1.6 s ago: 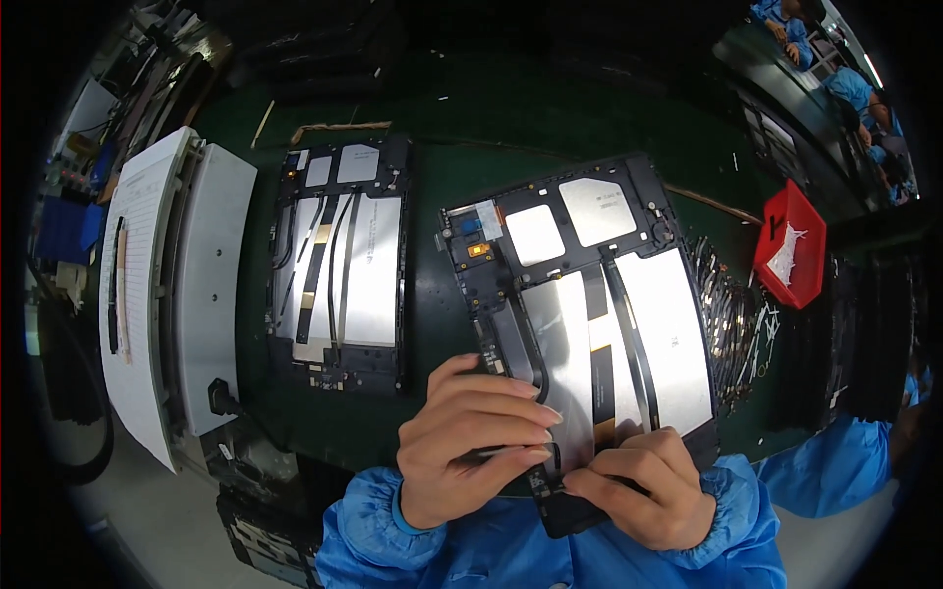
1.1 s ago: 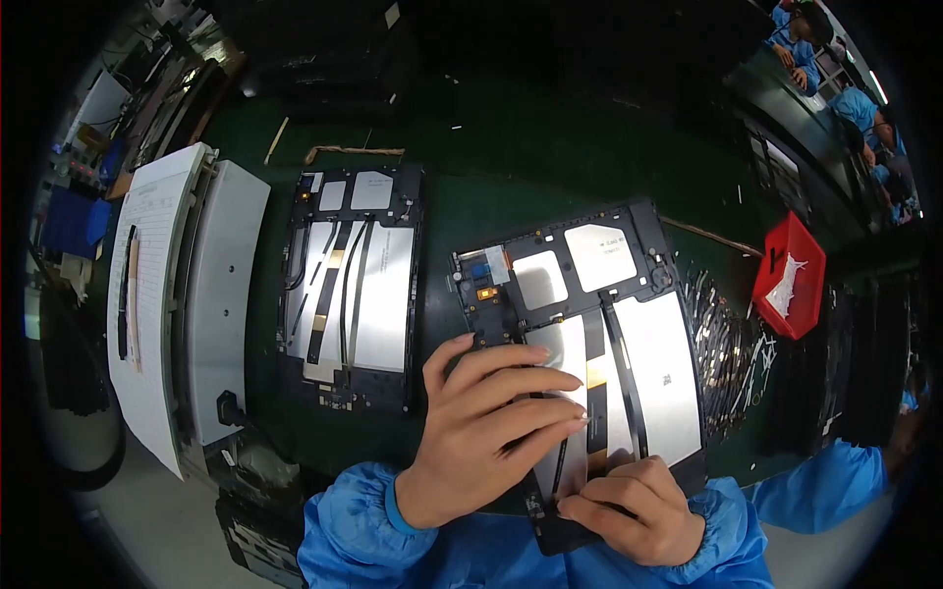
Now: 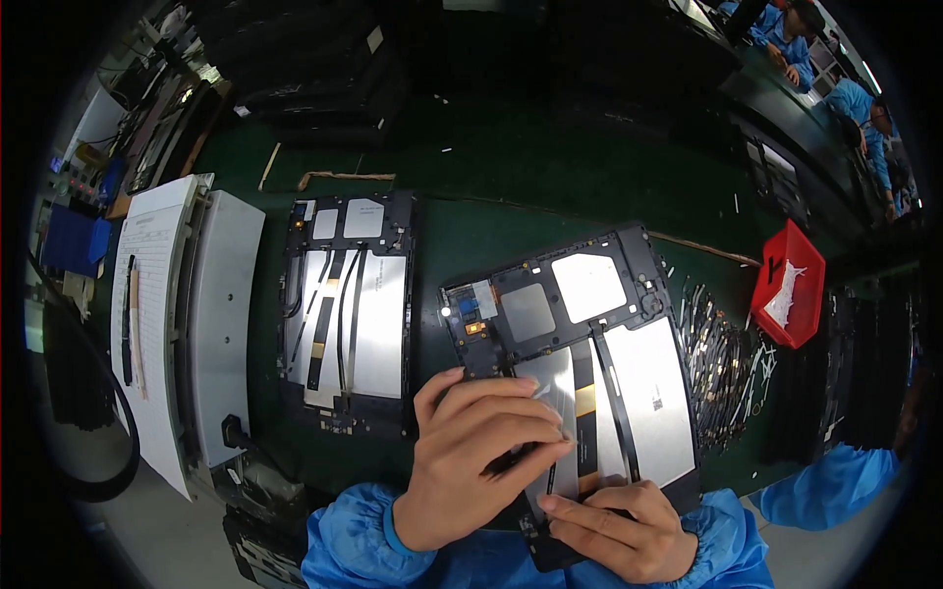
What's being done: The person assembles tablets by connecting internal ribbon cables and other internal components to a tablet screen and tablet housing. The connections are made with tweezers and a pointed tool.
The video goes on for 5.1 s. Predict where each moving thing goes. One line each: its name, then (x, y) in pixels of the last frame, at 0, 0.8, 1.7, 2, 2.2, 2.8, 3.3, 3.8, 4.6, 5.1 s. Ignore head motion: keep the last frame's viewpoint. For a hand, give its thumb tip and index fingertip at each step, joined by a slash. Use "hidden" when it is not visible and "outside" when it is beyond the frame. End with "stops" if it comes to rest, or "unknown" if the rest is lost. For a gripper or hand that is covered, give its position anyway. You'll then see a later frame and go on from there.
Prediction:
open tablet assembly with silver panels: (575, 390) (575, 390) (584, 386) (653, 377) (800, 151) outside outside outside outside hidden
thin black ribbon cable: hidden hidden hidden hidden hidden hidden hidden (701, 407) (652, 555) (611, 476)
black pointed tool: (619, 512) hidden hidden hidden hidden hidden hidden hidden hidden (646, 566)
left hand: (560, 452)/(551, 440) (547, 452)/(567, 397) (531, 536)/(495, 445) outside/(526, 463) (478, 567)/(426, 461) (474, 493)/(437, 436) (458, 482)/(446, 430) (469, 490)/(453, 467) (603, 581)/(602, 577) (566, 586)/(562, 579)
right hand: (579, 537)/(569, 521) (633, 487)/(650, 454) (672, 442)/(693, 385) (747, 442)/(758, 378) (881, 233)/(849, 196) (712, 9)/(704, 14) (796, 54)/(787, 47) (712, 413)/(715, 412) (651, 587)/(656, 576) (594, 562)/(599, 556)

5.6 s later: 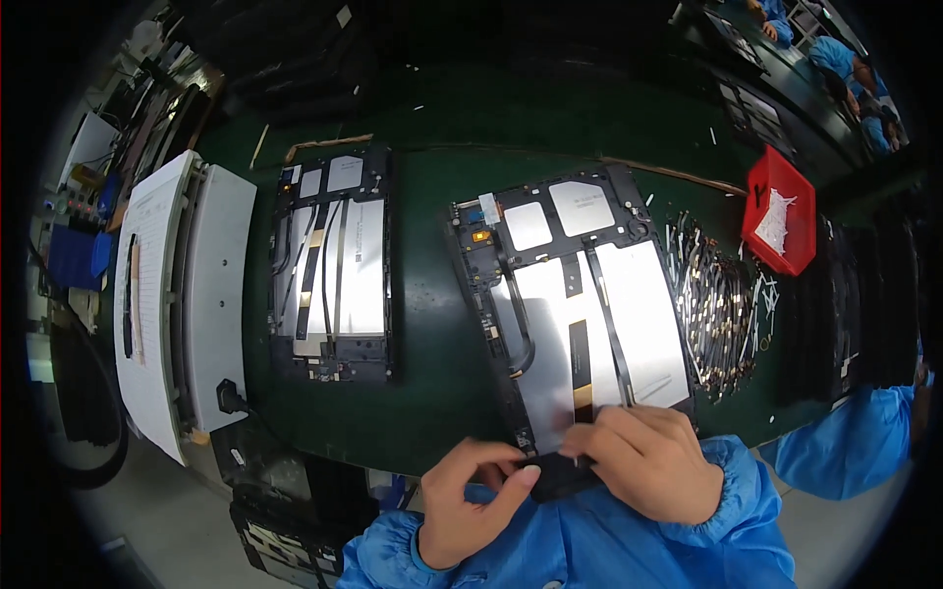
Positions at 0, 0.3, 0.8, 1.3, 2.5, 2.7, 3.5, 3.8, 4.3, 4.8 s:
thin black ribbon cable: (589, 427) (599, 424) (562, 457) (602, 530) (624, 414) (617, 392) (476, 499) (526, 481) (503, 467) (477, 449)
black pointed tool: (631, 512) (616, 516) hidden hidden (580, 456) (570, 452) (564, 472) hidden hidden hidden
left hand: (525, 464)/(514, 461) (547, 485)/(532, 476) (504, 461)/(498, 465) (553, 507)/(550, 523) (500, 475)/(513, 467) (517, 466)/(513, 451) (505, 475)/(510, 462) (521, 501)/(524, 480) (555, 491)/(563, 476) (538, 428)/(545, 403)
right hand: (595, 465)/(574, 435) (595, 499)/(583, 487) (588, 479)/(575, 452) (568, 531)/(565, 504) (565, 462)/(565, 438) (567, 463)/(564, 435) (539, 470)/(548, 441) (538, 504)/(539, 482) (738, 407)/(726, 400) (650, 432)/(634, 402)

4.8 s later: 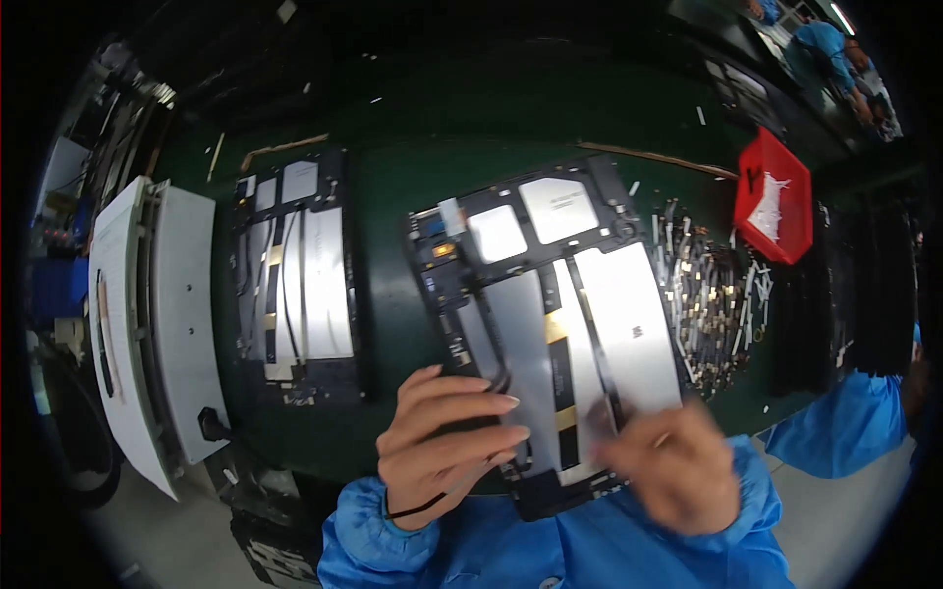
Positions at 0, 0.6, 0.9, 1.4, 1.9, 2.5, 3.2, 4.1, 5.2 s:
open tablet assembly with silver panels: (545, 327) (545, 327) (545, 327) (545, 327) (545, 327) (545, 327) (640, 265) outside hidden
thin black ribbon cable: (449, 489) (470, 452) (525, 405) (525, 398) (525, 354) (525, 367) (647, 309) hidden hidden
left hand: (516, 454)/(520, 431) (509, 446)/(512, 426) (531, 404)/(537, 387) (528, 396)/(536, 380) (523, 473)/(514, 394) (525, 438)/(513, 335) (465, 530)/(468, 299) (480, 353)/(465, 264) (630, 505)/(634, 469)
right hand: (635, 450)/(616, 424) (565, 487)/(546, 463) (567, 491)/(543, 467) (562, 491)/(542, 472) (555, 491)/(543, 475) (530, 548)/(527, 470) (762, 330)/(757, 264) outside (674, 461)/(680, 449)

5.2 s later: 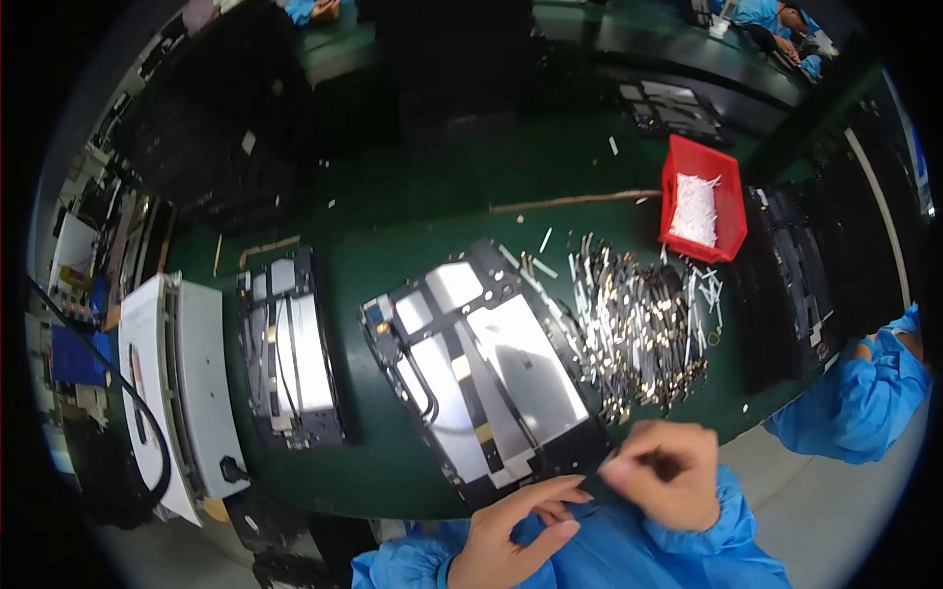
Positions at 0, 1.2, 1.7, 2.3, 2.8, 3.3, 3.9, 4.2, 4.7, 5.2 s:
thin black ribbon cable: (592, 479) (519, 404) (526, 416) (494, 403) (474, 444) (466, 505) (507, 516) (475, 515) (450, 490) (438, 460)
black pointed tool: hidden (502, 474) (502, 480) (494, 480) (485, 494) (477, 509) hidden hidden hidden hidden
left hand: (571, 516)/(573, 483) (453, 521)/(474, 485) (430, 522)/(471, 486) (467, 486)/(456, 476) (470, 482)/(457, 473) (466, 516)/(464, 501) (485, 501)/(488, 493) (459, 488)/(479, 474) (474, 477)/(473, 467) (471, 451)/(459, 437)
right hand: (602, 473)/(606, 461) (489, 474)/(491, 466) (495, 484)/(495, 467) (486, 483)/(486, 472) (485, 481)/(481, 469) (484, 496)/(473, 480) (540, 511)/(509, 505) (726, 215)/(728, 202) (522, 482)/(507, 470) (506, 486)/(489, 468)

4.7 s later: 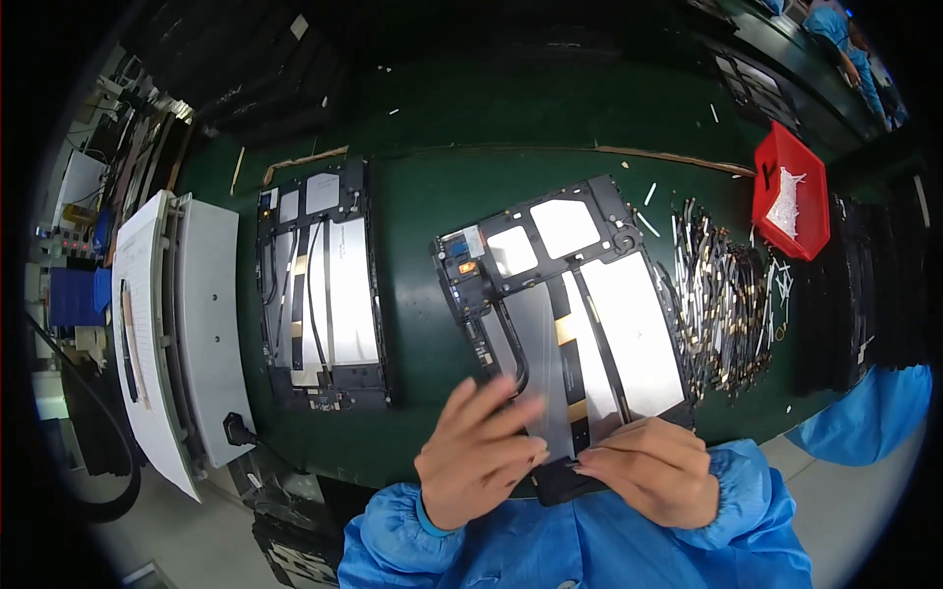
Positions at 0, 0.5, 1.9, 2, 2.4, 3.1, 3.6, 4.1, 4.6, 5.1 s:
thin black ribbon cable: (516, 471) (502, 434) (550, 384) (551, 383) (550, 363) (544, 366) (545, 361) (547, 355) (545, 359) (550, 367)
black pointed tool: hidden hidden hidden hidden hidden hidden (648, 341) (586, 343) (589, 335) (573, 511)
left hand: (542, 455)/(549, 446) (544, 425)/(536, 410) (553, 379)/(548, 378) (551, 380)/(548, 375) (549, 379)/(551, 349) (535, 380)/(543, 322) (549, 477)/(538, 413) (547, 467)/(545, 412) (562, 459)/(544, 372) (536, 399)/(546, 327)
right hand: (600, 465)/(590, 452) (575, 467)/(563, 446) (576, 476)/(557, 453) (574, 474)/(559, 455) (568, 472)/(561, 457) (541, 530)/(547, 450) (601, 331)/(559, 316) (552, 350)/(559, 330) (553, 337)/(555, 296) (566, 497)/(555, 455)

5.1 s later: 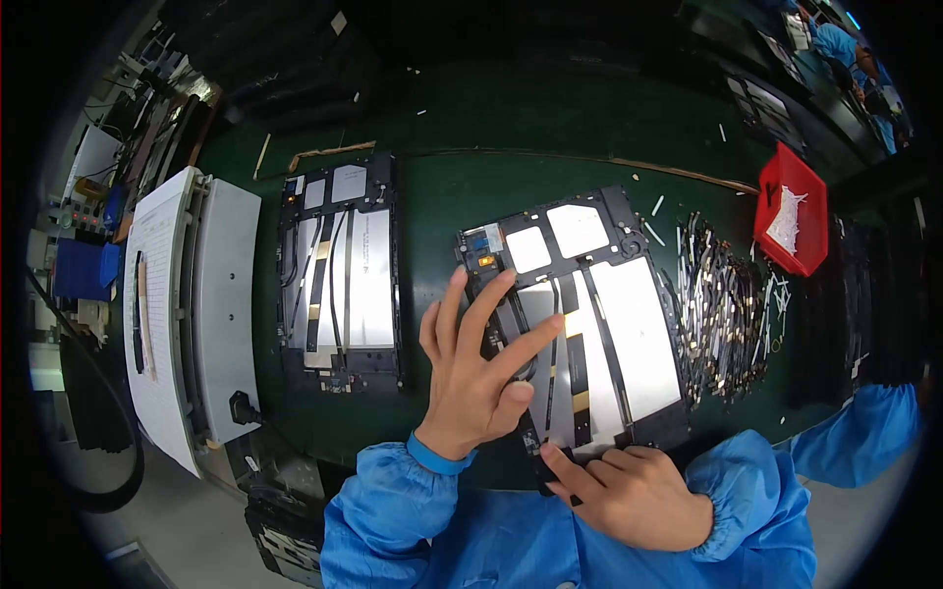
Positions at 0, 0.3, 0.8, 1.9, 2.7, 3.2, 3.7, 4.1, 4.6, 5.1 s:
open tablet assembly with silver panels: (572, 331) (574, 338) (631, 304) outside outside hidden hidden hidden hidden hidden
thin black ribbon cable: hidden hidden hidden hidden (723, 317) (743, 332) (666, 432) (622, 372) (578, 367) (555, 358)
black pointed tool: (572, 501) hidden hidden hidden hidden hidden (688, 469) (596, 445) (576, 437) (571, 439)
left hand: (542, 385)/(552, 323) (458, 397)/(451, 322) (440, 403)/(474, 288) (522, 287)/(523, 255) (566, 378)/(573, 360) (668, 441)/(673, 396) (619, 483)/(632, 493) (525, 485)/(530, 450) (519, 486)/(545, 463) (531, 478)/(529, 456)
right hand: (565, 488)/(556, 446) (672, 366)/(693, 326) (735, 353)/(741, 285) outside (743, 324)/(743, 323) (774, 353)/(755, 347) (644, 485)/(626, 459) (567, 453)/(581, 443) (559, 439)/(569, 427) (568, 445)/(563, 431)

